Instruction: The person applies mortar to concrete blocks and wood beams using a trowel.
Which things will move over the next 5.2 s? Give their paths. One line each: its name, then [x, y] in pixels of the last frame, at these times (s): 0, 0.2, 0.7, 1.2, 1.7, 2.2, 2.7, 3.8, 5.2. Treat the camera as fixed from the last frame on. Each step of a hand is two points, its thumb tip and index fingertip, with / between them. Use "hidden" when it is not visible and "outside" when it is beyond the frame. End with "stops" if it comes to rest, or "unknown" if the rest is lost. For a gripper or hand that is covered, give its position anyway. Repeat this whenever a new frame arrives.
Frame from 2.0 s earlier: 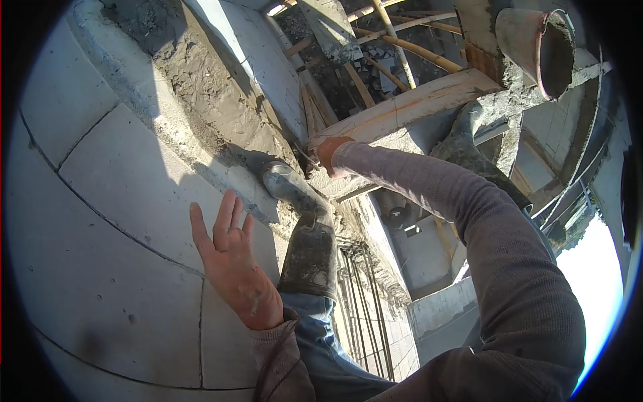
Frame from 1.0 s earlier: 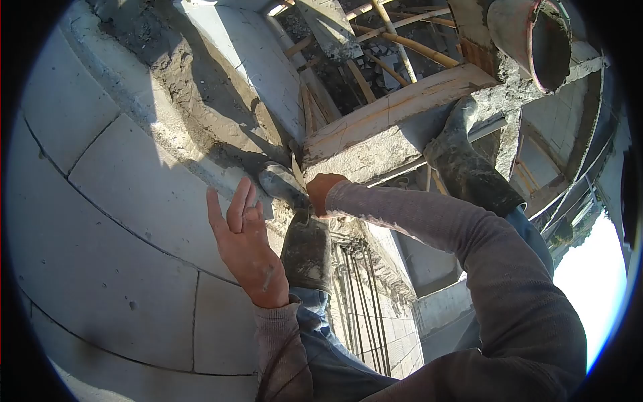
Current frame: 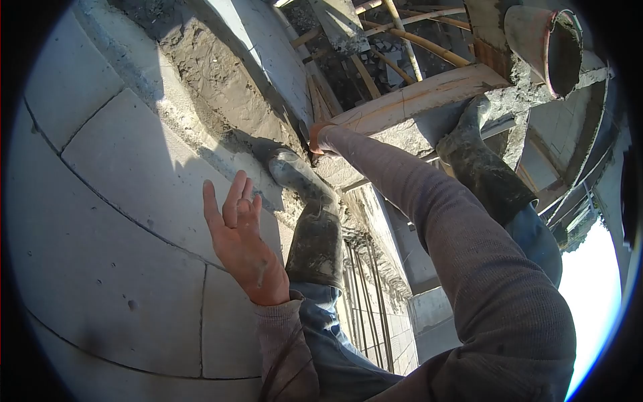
metal mortar trowel: [305, 141] [309, 153] [311, 157] [333, 142] [310, 149] [307, 158] [323, 147] [304, 151] [570, 83]
left hand: [244, 202]/[213, 184] [231, 211]/[208, 189] [238, 201]/[215, 181] unknown
right hand: [329, 153]/[328, 148] [330, 165]/[331, 159] [345, 181]/[344, 174] [355, 163]/[358, 162] [325, 151]/[330, 146] [314, 178]/[327, 170] [337, 141]/[336, 139] [315, 170]/[319, 159] [586, 99]/[584, 92]

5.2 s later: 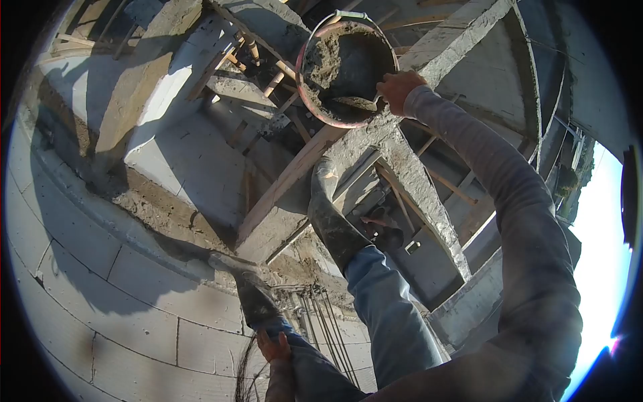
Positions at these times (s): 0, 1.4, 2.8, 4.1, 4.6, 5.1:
metal mortar trowel: [359, 104] [323, 147] [224, 246] [225, 233] [220, 249] [220, 260]
left hand: [283, 334]/[262, 326] [280, 331]/[253, 324] [237, 347]/[213, 339] [232, 345]/[210, 337] stops
right hand: [392, 99]/[389, 92] [348, 168]/[349, 164] [223, 242]/[224, 236] [234, 232]/[235, 228] [235, 252]/[236, 249] [234, 273]/[237, 270]

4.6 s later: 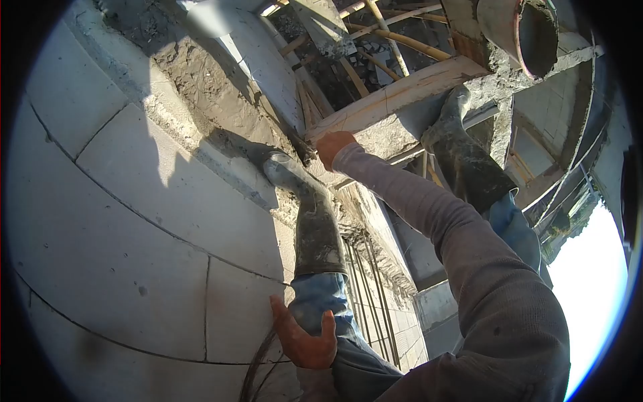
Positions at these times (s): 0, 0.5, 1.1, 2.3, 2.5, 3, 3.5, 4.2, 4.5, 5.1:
metal mortar trowel: [303, 147] [302, 164] [293, 140] [292, 119] [290, 109] [264, 106] [262, 95] [259, 83] [286, 55] [264, 55]
left hand: [327, 314]/[277, 298] [337, 310]/[285, 295] [328, 314]/[280, 298] [328, 313]/[278, 297] [331, 314]/[275, 300] [324, 317]/[270, 301] [320, 318]/[267, 301] [304, 316]/[254, 297] [302, 316]/[257, 297] [300, 310]/[251, 291]
right hand: [331, 155]/[331, 153] [322, 188]/[325, 185] [307, 160]/[310, 155] [317, 154]/[319, 136] [312, 145]/[319, 126] [289, 130]/[298, 121] [288, 120]/[298, 110] [289, 118]/[298, 103] [293, 100]/[306, 89] [282, 99]/[294, 90]

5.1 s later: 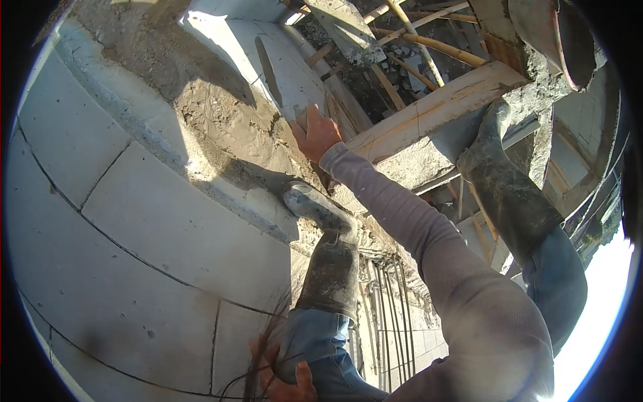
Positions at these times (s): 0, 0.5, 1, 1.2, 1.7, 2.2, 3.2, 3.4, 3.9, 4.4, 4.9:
metal mortar trowel: [271, 78] [277, 116] [290, 65] [272, 90] [292, 116] [307, 142] [614, 161] hidden hidden hidden hidden
right hand: [295, 128]/[310, 115] [305, 137]/[315, 124] [296, 113]/[308, 106] [295, 125]/[308, 117] [309, 143]/[320, 132] [328, 154]/[335, 149] [609, 235]/[605, 208] unknown

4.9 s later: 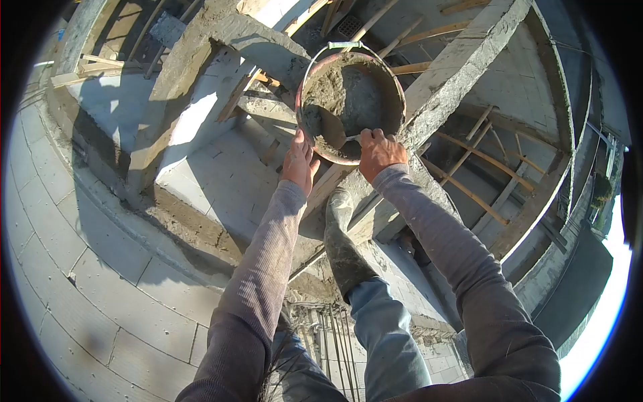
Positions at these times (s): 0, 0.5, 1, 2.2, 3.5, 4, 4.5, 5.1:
metal mortar trowel: [333, 131] [332, 123] [341, 111] [374, 124] [171, 195] [169, 186] [161, 184] [150, 192]
left hand: [296, 131]/[298, 130] [291, 130]/[302, 128] [292, 131]/[298, 131] [284, 153]/[298, 148] [213, 288]/[197, 270] [190, 302]/[174, 286] [176, 301]/[159, 286] [183, 303]/[166, 288]
right hand: [367, 147]/[370, 139] [340, 160]/[347, 160] [346, 142]/[355, 144] [368, 161]/[374, 168] [191, 205]/[192, 195] [186, 194]/[189, 186] [175, 189]/[180, 184] [159, 189]/[162, 189]

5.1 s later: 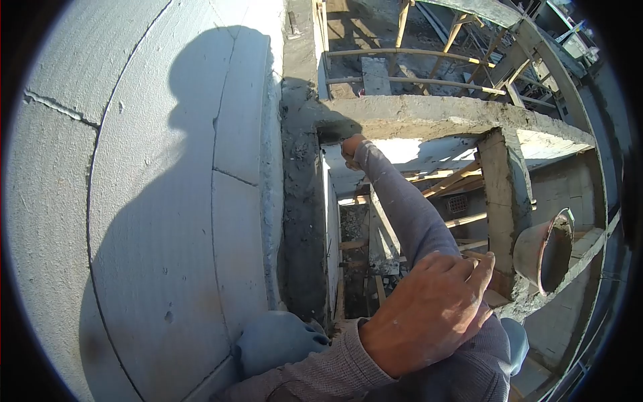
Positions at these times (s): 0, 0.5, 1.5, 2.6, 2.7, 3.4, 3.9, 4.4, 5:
metal mortar trowel: [332, 142] [334, 142] [327, 158] [334, 165] [327, 159] [345, 181] [335, 198] [446, 180] [567, 266]
left hand: [483, 312]/[489, 255] [483, 305]/[486, 250] [487, 326]/[497, 273] [485, 332]/[494, 280] [483, 329]/[494, 278] [457, 338]/[468, 291] [457, 331]/[465, 285] [458, 323]/[465, 286] [480, 298]/[486, 273]
right hand: [342, 155]/[349, 159] [347, 158]/[354, 158] [335, 191]/[342, 181] [348, 202]/[352, 189] [338, 198]/[345, 183] [354, 221]/[359, 210] [347, 227]/[349, 222] [474, 205]/[476, 195] [563, 298]/[570, 291]

